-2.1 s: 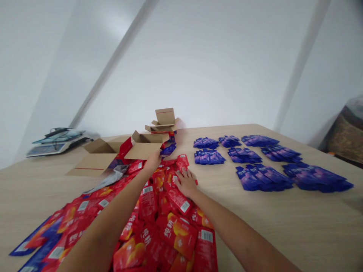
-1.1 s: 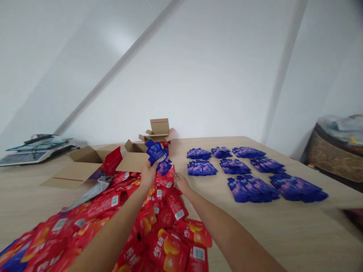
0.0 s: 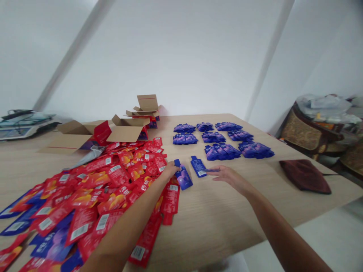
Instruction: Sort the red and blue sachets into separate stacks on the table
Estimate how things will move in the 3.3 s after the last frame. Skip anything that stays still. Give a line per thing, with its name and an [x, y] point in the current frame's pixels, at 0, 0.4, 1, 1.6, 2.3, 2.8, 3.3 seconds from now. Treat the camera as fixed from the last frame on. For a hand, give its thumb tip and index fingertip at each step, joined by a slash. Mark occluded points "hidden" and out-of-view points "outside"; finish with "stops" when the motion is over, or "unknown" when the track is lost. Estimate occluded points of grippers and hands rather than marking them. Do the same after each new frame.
bunch of blue sachets: [183, 177] [188, 177] [192, 171] [193, 173] [195, 174] [195, 180] [188, 163]
blue sachet: [199, 167] [201, 177] [189, 175] hidden hidden hidden hidden
left hand: [183, 170]/[181, 167] [189, 167]/[189, 167] [188, 166]/[184, 165] [191, 164]/[192, 164] [191, 161]/[189, 161] [186, 155]/[187, 160] unknown
right hand: [217, 170]/[212, 169] [202, 169]/[208, 176] [199, 170]/[201, 165] [197, 175]/[199, 168] [193, 177]/[193, 168] [194, 184]/[192, 179] [191, 171]/[191, 164]

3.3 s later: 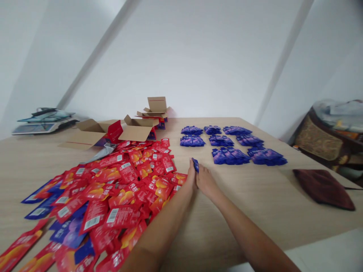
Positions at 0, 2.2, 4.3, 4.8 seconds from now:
bunch of blue sachets: [196, 165] [208, 168] [207, 168] [204, 170]
blue sachet: [34, 196] [34, 196] [34, 196] [29, 185]
right hand: [199, 173]/[198, 166] [202, 172]/[205, 169] [203, 173]/[207, 163] [199, 175]/[201, 168]

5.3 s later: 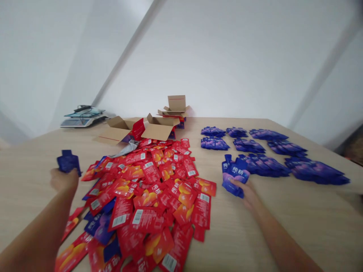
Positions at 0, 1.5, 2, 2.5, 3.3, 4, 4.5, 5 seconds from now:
bunch of blue sachets: [235, 176] hidden hidden [235, 179] [231, 192] [229, 184] [233, 178] [232, 179]
blue sachet: [102, 161] hidden [103, 163] [95, 153] [203, 179] hidden hidden hidden
blue sachet: hidden hidden hidden [90, 192] [90, 192] hidden hidden [89, 182]

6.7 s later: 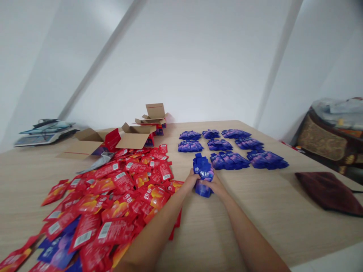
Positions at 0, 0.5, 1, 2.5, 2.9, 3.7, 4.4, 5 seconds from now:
bunch of blue sachets: [203, 176] [204, 174] [201, 173] [204, 172] [200, 173] [202, 172] [206, 167] [208, 183]
left hand: [200, 176]/[200, 168] [196, 168]/[202, 169] [196, 171]/[192, 167] [197, 167]/[199, 165] [190, 167]/[192, 167] [201, 170]/[196, 167] [205, 173]/[200, 163] [208, 183]/[204, 172]
right hand: [201, 178]/[206, 167] [206, 172]/[203, 172] [206, 172]/[204, 171] [210, 176]/[208, 172] [207, 174]/[206, 173] [207, 172]/[206, 170] [208, 174]/[211, 164] [209, 191]/[214, 170]

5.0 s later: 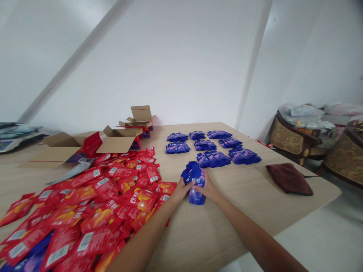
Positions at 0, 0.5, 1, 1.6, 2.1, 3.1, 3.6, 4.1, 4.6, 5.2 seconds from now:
bunch of blue sachets: [195, 181] [195, 182] [196, 185] [185, 169] [180, 164] [178, 163] [178, 162] [177, 163] [178, 162] [178, 166]
left hand: [194, 181]/[190, 172] [197, 180]/[188, 170] [200, 187]/[191, 174] [187, 163]/[182, 163] [179, 160]/[176, 156] [180, 172]/[175, 163] [179, 172]/[174, 161] [179, 174]/[173, 160] [171, 173]/[169, 167] [165, 182]/[158, 171]
right hand: [195, 189]/[199, 169] [197, 194]/[198, 178] [194, 193]/[199, 174] [182, 168]/[184, 162] [184, 159]/[183, 157] [187, 164]/[185, 160] [187, 166]/[186, 161] [187, 165]/[186, 160] [185, 168]/[185, 163] [159, 205]/[159, 188]

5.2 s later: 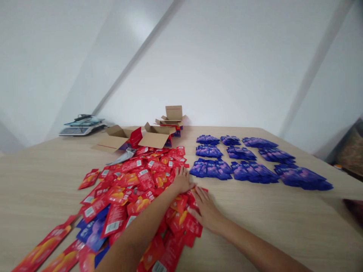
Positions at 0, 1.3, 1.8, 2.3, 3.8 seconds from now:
blue sachet: [95, 229] [95, 229] [101, 216] [95, 209] [167, 175]
red sachet: hidden [193, 208] [193, 208] [193, 208] [213, 198]
right hand: [193, 207]/[192, 189] outside/[128, 270] unknown

